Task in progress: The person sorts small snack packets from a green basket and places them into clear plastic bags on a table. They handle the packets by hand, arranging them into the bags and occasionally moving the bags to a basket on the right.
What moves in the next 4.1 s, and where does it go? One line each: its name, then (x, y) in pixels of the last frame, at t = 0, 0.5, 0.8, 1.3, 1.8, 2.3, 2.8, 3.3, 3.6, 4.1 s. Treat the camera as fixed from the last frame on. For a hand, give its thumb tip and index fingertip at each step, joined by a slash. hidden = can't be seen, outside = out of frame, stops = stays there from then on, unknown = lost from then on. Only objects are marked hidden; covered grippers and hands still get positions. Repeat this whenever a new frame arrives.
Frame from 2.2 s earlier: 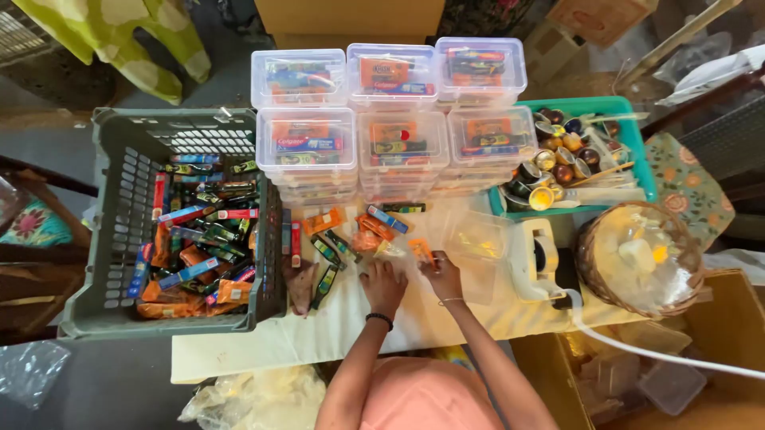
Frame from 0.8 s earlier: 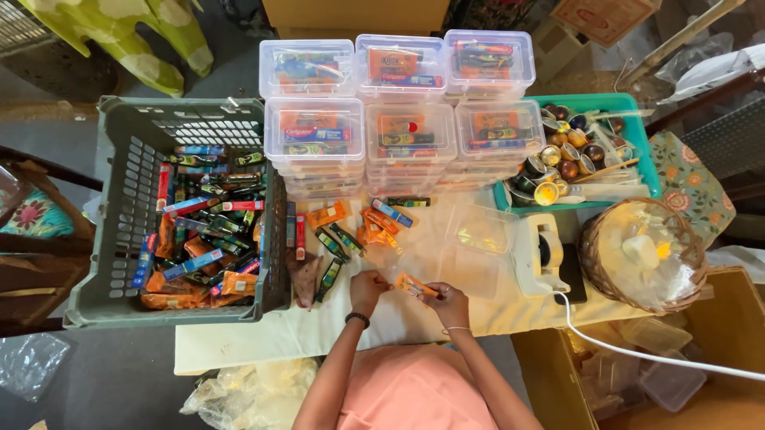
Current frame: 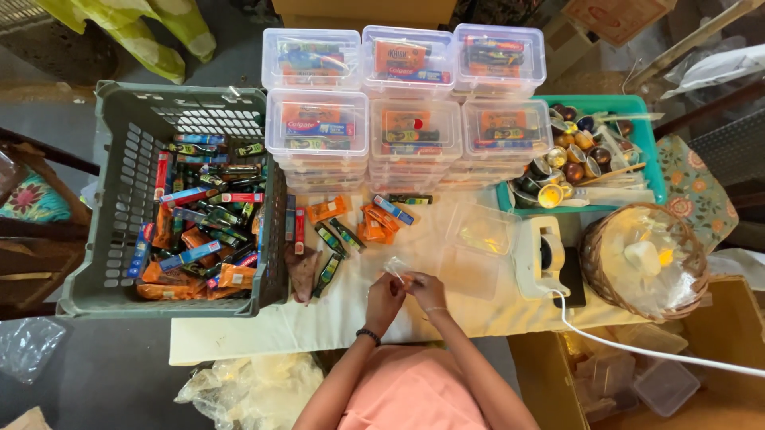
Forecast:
orange soap packet: (404, 281) (355, 281) (357, 279) (354, 273) (355, 275) (360, 273) (362, 273) (362, 274) (358, 276) (368, 277)
small clear plastic bag: (397, 270) (367, 275) (369, 276) (371, 274) (358, 281) (370, 278) (374, 275) (367, 275) (363, 276) (374, 279)
blue and red toothpaste box: (393, 210) (397, 212) (427, 265) (359, 286) (356, 290) (355, 288) (359, 287) (366, 289) (365, 290) (379, 291)
dark green sachet: (347, 234) (347, 234) (347, 234) (347, 234) (342, 223) (419, 294) (382, 265) (367, 260) (357, 263) (366, 264)
left hand: (404, 288)/(397, 284) (392, 292)/(386, 290) (390, 289)/(385, 281) (395, 286)/(389, 279) (399, 294)/(398, 288) (397, 285)/(392, 279) (396, 297)/(393, 284) (333, 289)/(330, 283) (333, 287)/(331, 283) (359, 295)/(349, 275)
right hand: (414, 282)/(407, 275) (414, 228)/(414, 212) (444, 275)/(447, 273) (412, 283)/(406, 281) (340, 250)/(351, 238) (437, 290)/(437, 311) (409, 264)/(405, 262) (396, 261)/(395, 258) (390, 262)/(384, 258) (386, 265)/(394, 262)

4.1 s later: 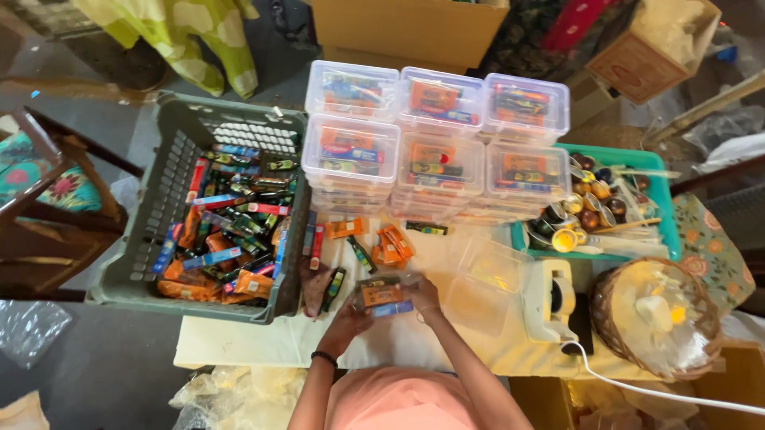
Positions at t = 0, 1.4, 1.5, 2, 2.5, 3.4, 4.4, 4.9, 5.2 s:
orange soap packet: (381, 295) (490, 306) (485, 305) (484, 309) (471, 314) (446, 157) (436, 144) stops
small clear plastic bag: (386, 297) (487, 307) (484, 306) (487, 311) (472, 314) (450, 158) (440, 146) stops
blue and red toothpaste box: (391, 309) (492, 319) (489, 319) (487, 324) (468, 327) (449, 169) (438, 156) stops
dark green sachet: (380, 282) (486, 293) (482, 291) (492, 299) (478, 302) (455, 144) stops
clear plastic lidded box: (485, 287) (485, 287) (485, 287) (486, 292) (470, 313) (448, 155) (437, 141) stops
left hand: (370, 312)/(363, 291) (459, 305)/(471, 296) (456, 308)/(466, 299) (456, 313)/(471, 282) (437, 328)/(448, 311) (427, 203)/(427, 186) (482, 308)/(480, 300) (447, 306)/(445, 301) (433, 309)/(430, 303)
right hand: (398, 285)/(406, 283) (495, 322)/(499, 305) (496, 323)/(495, 313) (500, 276)/(504, 251) (490, 350)/(475, 332) (468, 202)/(461, 175) (589, 399)/(591, 398) (607, 411)/(606, 407) outside/(658, 428)

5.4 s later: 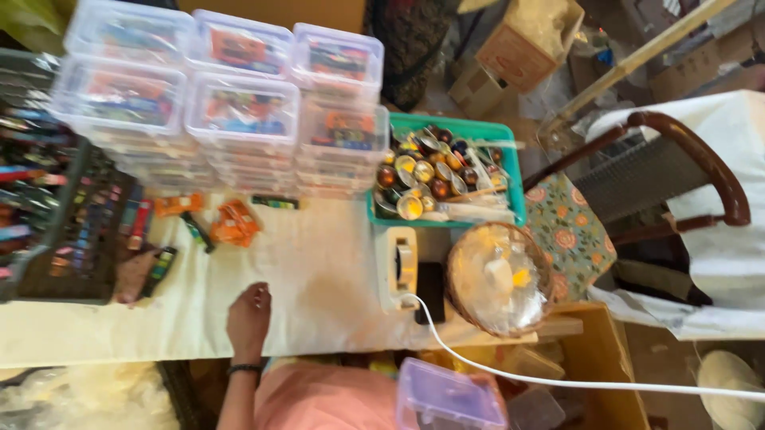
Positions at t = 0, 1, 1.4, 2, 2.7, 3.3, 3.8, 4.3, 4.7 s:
clear plastic lidded box: (468, 387) (327, 277) (299, 241) stops
small white tape roll: (497, 275) (497, 275) (497, 275) (497, 275) (497, 275) (497, 275) (498, 259) (501, 259) (535, 263)
left hand: (262, 292)/(261, 287) (254, 304)/(277, 277) (44, 162)/(49, 147) (76, 221)/(93, 180) (25, 164)/(11, 145) (231, 190)/(239, 175) (459, 282)/(460, 281) (453, 288)/(472, 272) (468, 252)/(469, 250)

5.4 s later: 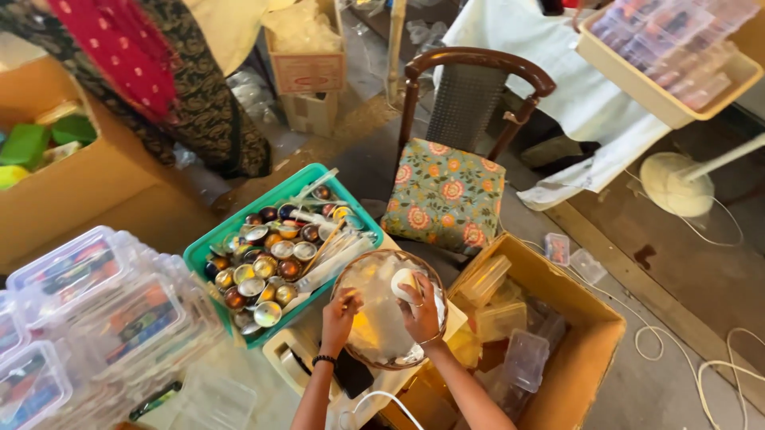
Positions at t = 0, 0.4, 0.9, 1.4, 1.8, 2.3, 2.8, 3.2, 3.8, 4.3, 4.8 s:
small white tape roll: (405, 284) (385, 299) (392, 303) stops
small clear plastic bag: (366, 306) (340, 321) (253, 374) outside outside outside outside outside outside outside outside
left hand: (358, 299)/(357, 290) (328, 311)/(329, 303) (235, 376)/(241, 366) outside outside outside outside outside outside outside outside
right hand: (397, 299)/(400, 285) (384, 321)/(375, 300) (411, 362)/(410, 345) outside outside outside outside outside outside/(124, 425) outside outside

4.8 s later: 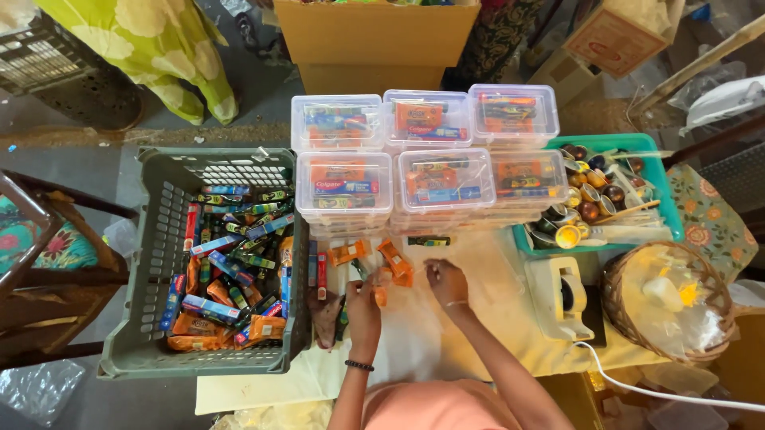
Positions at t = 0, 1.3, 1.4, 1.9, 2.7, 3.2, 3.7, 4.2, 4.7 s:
small clear plastic bag: (377, 290) (352, 333) (355, 337) (364, 334) (390, 329) (378, 323) (386, 310) (391, 322) (446, 307)
orange soap packet: (379, 295) (365, 338) (364, 341) (366, 347) (391, 337) (384, 337) (383, 324) (399, 327) (462, 303)
dark green sachet: (429, 241) (352, 327) (351, 328) (368, 325) (372, 315) (374, 310) (384, 290) (387, 314) (436, 298)
red and blue toothpaste box: (322, 276) (322, 276) (322, 276) (343, 262) (392, 324) (374, 317) (377, 304) (383, 322) (436, 307)
left hand: (370, 296)/(373, 272) (337, 338)/(336, 325) (335, 341)/(333, 330) (351, 332)/(348, 319) (374, 319)/(373, 309) (355, 309)/(358, 298) (374, 297)/(374, 287) (371, 320)/(373, 315) (440, 318)/(442, 301)
right hand: (428, 267)/(426, 261) (401, 294)/(397, 288) (391, 292)/(385, 286) (359, 289)/(352, 284) (406, 337)/(402, 326) (396, 327)/(383, 313) (407, 325)/(424, 305) (411, 320)/(412, 304) (454, 320)/(451, 305)

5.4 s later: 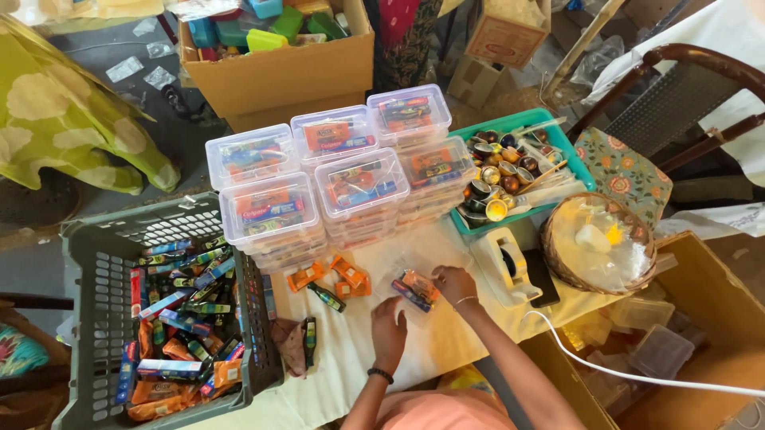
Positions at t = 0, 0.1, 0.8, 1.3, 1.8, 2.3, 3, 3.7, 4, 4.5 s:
clear plastic lidded box: (409, 275) (409, 275) (411, 279) (410, 288) (407, 291) (424, 293) (437, 169) (431, 157) stops
small white tape roll: (592, 239) (592, 239) (592, 239) (592, 239) (592, 239) (592, 239) (592, 239) (592, 239) (597, 230) (645, 226)
small clear plastic bag: (415, 289) (413, 290) (412, 295) (410, 293) (403, 294) (421, 295) (437, 172) (431, 159) stops
orange soap packet: (421, 285) (418, 286) (413, 285) (415, 286) (408, 288) (424, 285) (433, 164) (422, 154) stops
red and blue toothpaste box: (410, 296) (411, 297) (414, 307) (405, 301) (397, 303) (415, 304) (440, 183) (430, 172) stops
left hand: (403, 313)/(399, 296) (404, 310)/(405, 293) (410, 313)/(412, 291) (373, 285)/(373, 283) (377, 302)/(375, 279) (390, 310)/(386, 294) (373, 342)/(373, 330) (492, 267)/(499, 259) (589, 265)/(589, 262) (582, 264)/(586, 241)
right hand: (433, 281)/(433, 274) (432, 283)/(431, 282) (430, 281)/(432, 259) (414, 316)/(415, 294) (407, 326)/(411, 294) (433, 325)/(434, 298) (466, 195)/(453, 176) (577, 324)/(573, 325) (578, 245)/(585, 217) (643, 225)/(640, 216)

